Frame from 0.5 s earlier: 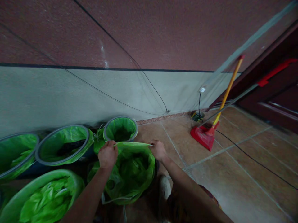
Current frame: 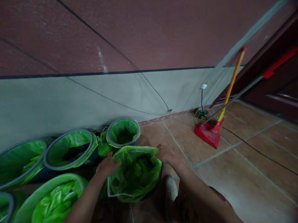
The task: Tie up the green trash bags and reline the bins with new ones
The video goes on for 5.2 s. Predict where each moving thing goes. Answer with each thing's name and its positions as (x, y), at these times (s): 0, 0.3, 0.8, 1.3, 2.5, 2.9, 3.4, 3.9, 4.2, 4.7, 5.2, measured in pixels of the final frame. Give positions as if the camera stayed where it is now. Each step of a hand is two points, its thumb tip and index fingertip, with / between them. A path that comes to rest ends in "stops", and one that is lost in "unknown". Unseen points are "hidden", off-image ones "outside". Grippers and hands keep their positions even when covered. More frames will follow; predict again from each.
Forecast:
filled green drawstring trash bag: (135, 172) (137, 173) (136, 166) (139, 164) (139, 164) (139, 163) (139, 164) (138, 165) (138, 164) (138, 169) (139, 172)
left hand: (119, 163)/(111, 154) (119, 182)/(119, 179) (118, 169)/(117, 174) (120, 163)/(119, 165) (122, 158)/(122, 159) (123, 163)/(123, 163) (119, 164)/(119, 162) (115, 165)/(117, 160) (111, 158)/(108, 155) (113, 148)/(110, 142) (134, 145)/(131, 138)
right hand: (156, 157)/(157, 151) (160, 160)/(159, 160) (158, 149)/(156, 151) (163, 147)/(161, 147) (160, 149)/(159, 150) (160, 149)/(159, 150) (160, 149)/(159, 151) (159, 149)/(158, 151) (160, 149)/(159, 150) (158, 138)/(156, 139) (135, 149)/(134, 155)

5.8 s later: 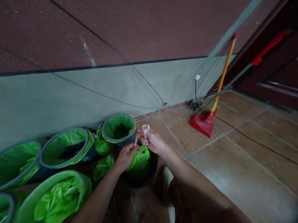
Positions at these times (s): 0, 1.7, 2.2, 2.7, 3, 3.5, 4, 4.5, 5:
left hand: (139, 147)/(140, 151) (134, 150)/(139, 148) (133, 147)/(135, 146) (128, 148)/(129, 153) (128, 146)/(127, 152) (129, 144)/(127, 149) (137, 150)/(136, 149) (134, 147)/(135, 150) (133, 144)/(132, 145)
right hand: (141, 128)/(140, 132) (137, 148)/(131, 150) (138, 146)/(133, 148) unknown

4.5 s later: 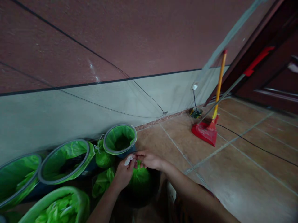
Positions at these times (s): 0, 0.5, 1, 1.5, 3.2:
left hand: (136, 159)/(137, 162) (135, 157)/(133, 157) (135, 163)/(133, 160) (132, 162)/(135, 159) (136, 170)/(138, 167)
right hand: (136, 158)/(132, 161) (136, 160)/(135, 161) (135, 165)/(135, 166) (137, 164)/(133, 165) (138, 188)/(129, 163)

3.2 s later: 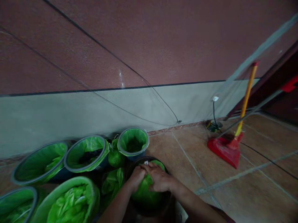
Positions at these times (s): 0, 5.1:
filled green drawstring trash bag: (149, 188) (111, 140)
left hand: (147, 175)/(150, 173) (109, 152)/(114, 150)
right hand: (149, 194)/(141, 166) (112, 143)/(114, 146)

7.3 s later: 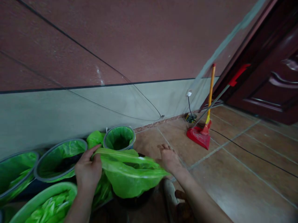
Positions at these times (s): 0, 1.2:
empty green drawstring trash bag: (130, 172) (139, 185)
left hand: (97, 153)/(99, 146) (130, 155)/(132, 154)
right hand: (156, 161)/(156, 149) (142, 151)/(138, 153)

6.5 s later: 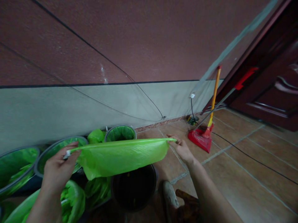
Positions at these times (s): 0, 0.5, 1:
empty green drawstring trash bag: (123, 157) (117, 172) (111, 181)
left hand: (80, 151)/(79, 150) (73, 153)/(70, 160) (90, 154)/(87, 157)
right hand: (168, 141)/(167, 142) (160, 145)/(160, 147) (147, 168)/(143, 164)

